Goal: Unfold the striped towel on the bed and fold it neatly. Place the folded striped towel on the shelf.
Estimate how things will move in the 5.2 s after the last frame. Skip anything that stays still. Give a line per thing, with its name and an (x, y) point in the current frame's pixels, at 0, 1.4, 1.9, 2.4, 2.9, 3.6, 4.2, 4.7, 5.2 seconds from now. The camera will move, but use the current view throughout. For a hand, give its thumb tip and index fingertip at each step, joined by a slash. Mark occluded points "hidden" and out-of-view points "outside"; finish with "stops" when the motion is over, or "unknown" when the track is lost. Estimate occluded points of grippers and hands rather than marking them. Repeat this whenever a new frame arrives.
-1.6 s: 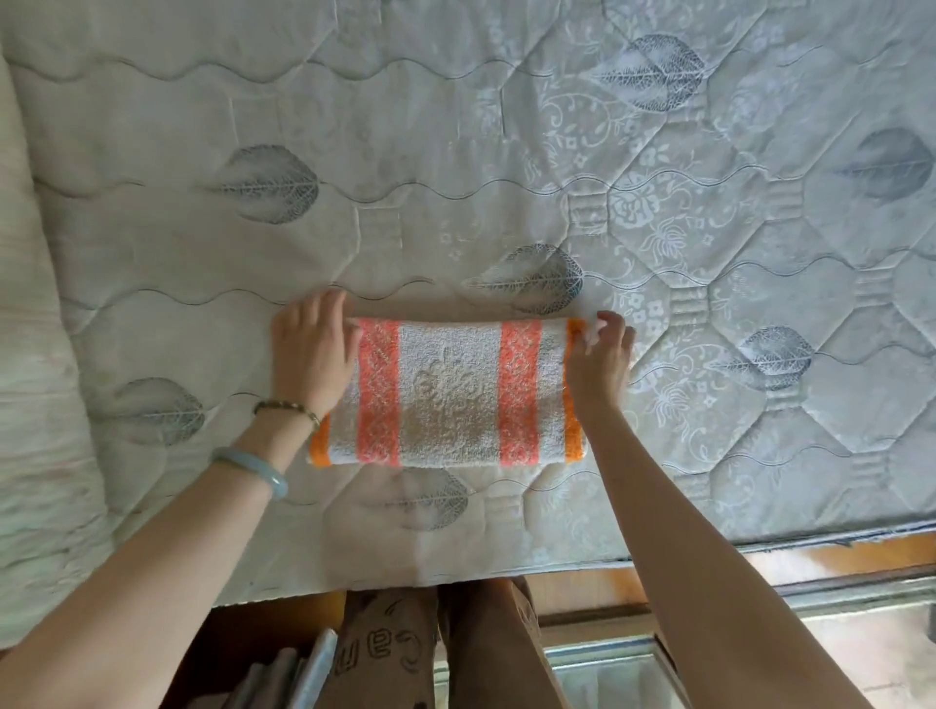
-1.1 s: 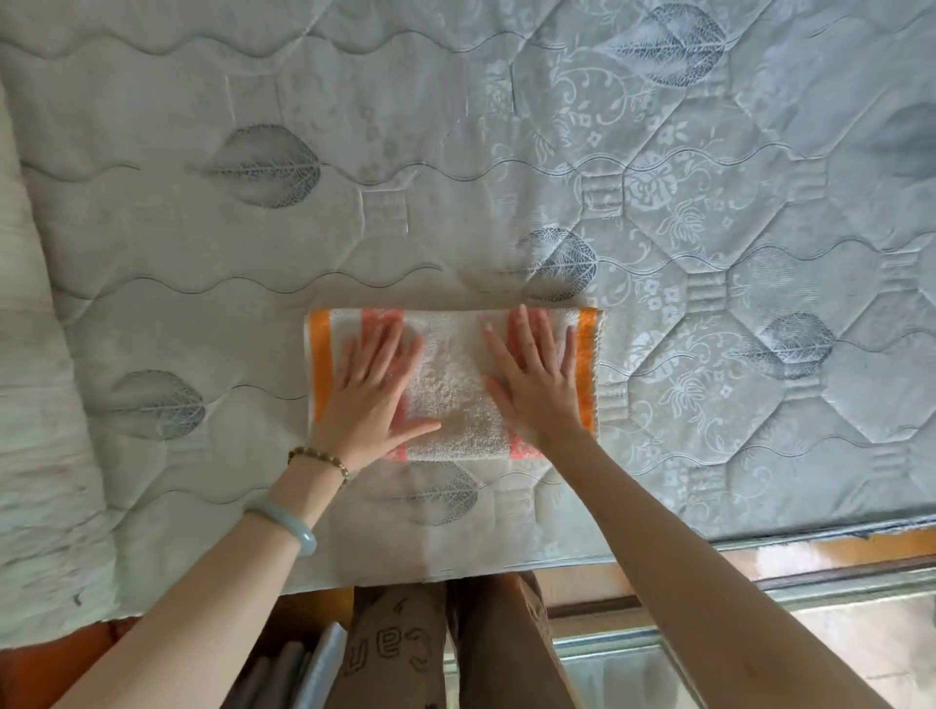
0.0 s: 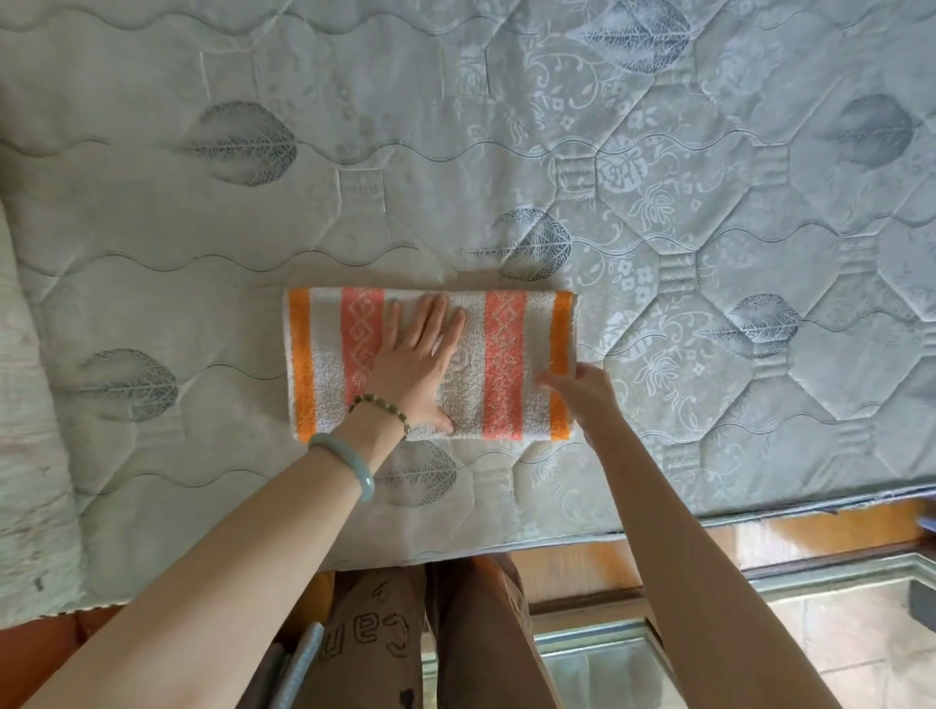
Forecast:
white towel with orange and coral stripes: (431, 364) (354, 368) (359, 370) (359, 370) (373, 393) outside hidden outside outside
left hand: (456, 432)/(457, 304) (348, 367)/(322, 316) (339, 408)/(327, 349) (325, 364)/(303, 349) (334, 381)/(322, 374) unknown
right hand: (534, 381)/(545, 376) (375, 341)/(389, 298) (379, 394)/(378, 347) (413, 377)/(429, 365) (425, 404)/(426, 391) outside unknown

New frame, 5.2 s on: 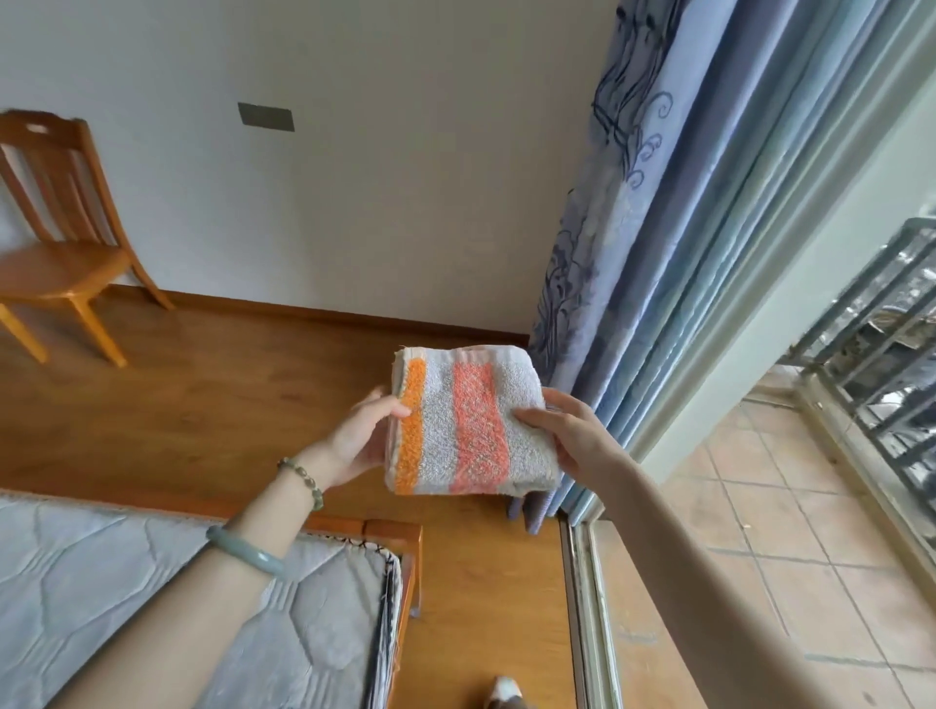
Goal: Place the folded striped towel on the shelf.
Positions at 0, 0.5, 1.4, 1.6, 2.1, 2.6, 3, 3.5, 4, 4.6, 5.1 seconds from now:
white towel with orange and coral stripes: (472, 421) (428, 292) (202, 213) (144, 198) outside outside outside outside outside outside outside
left hand: (420, 413)/(421, 401) (394, 296)/(386, 294) (166, 216)/(159, 222) (106, 203)/(100, 208) outside outside outside outside outside outside outside
right hand: (514, 414)/(513, 401) (454, 272)/(449, 269) (218, 191)/(212, 191) (160, 178)/(152, 175) (4, 146)/outside outside outside outside outside outside outside

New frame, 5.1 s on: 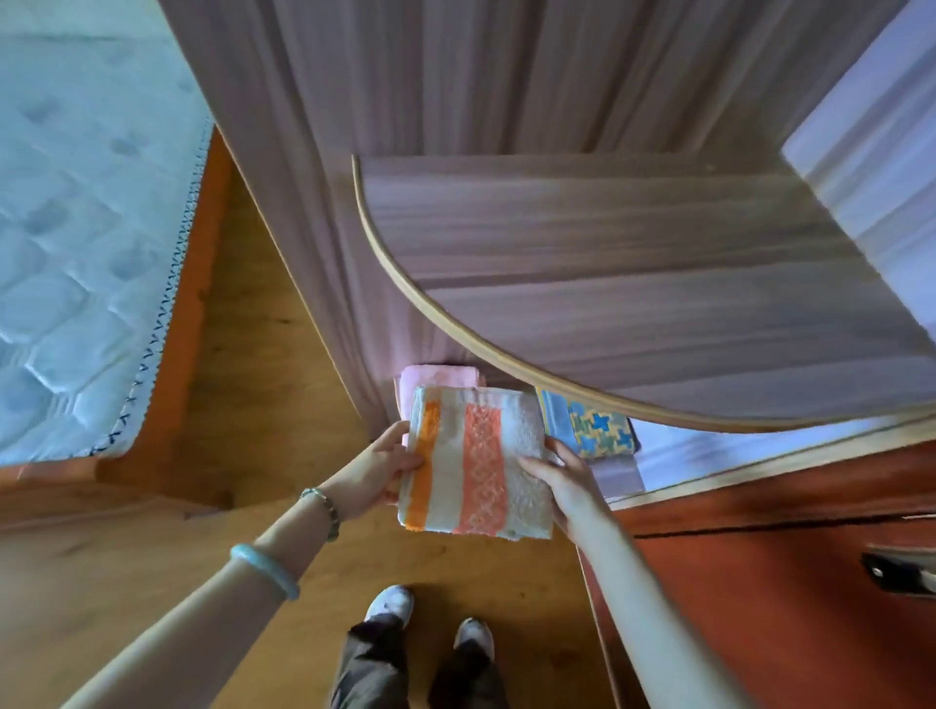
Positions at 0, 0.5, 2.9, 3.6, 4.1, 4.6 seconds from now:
white towel with orange and coral stripes: (477, 462) (455, 446) (588, 393) (586, 400) (592, 399) (593, 385)
folded pink towel: (436, 380) (436, 380) (592, 442) (567, 454) (583, 451) (585, 431)
left hand: (424, 459)/(434, 435) (412, 445)/(420, 424) (586, 414)/(569, 395) (582, 421)/(572, 379) unknown
right hand: (508, 459)/(529, 441) (482, 440)/(505, 420) (624, 400)/(622, 393) (588, 417)/(595, 399) (622, 431)/(601, 430) (638, 412)/(646, 411)

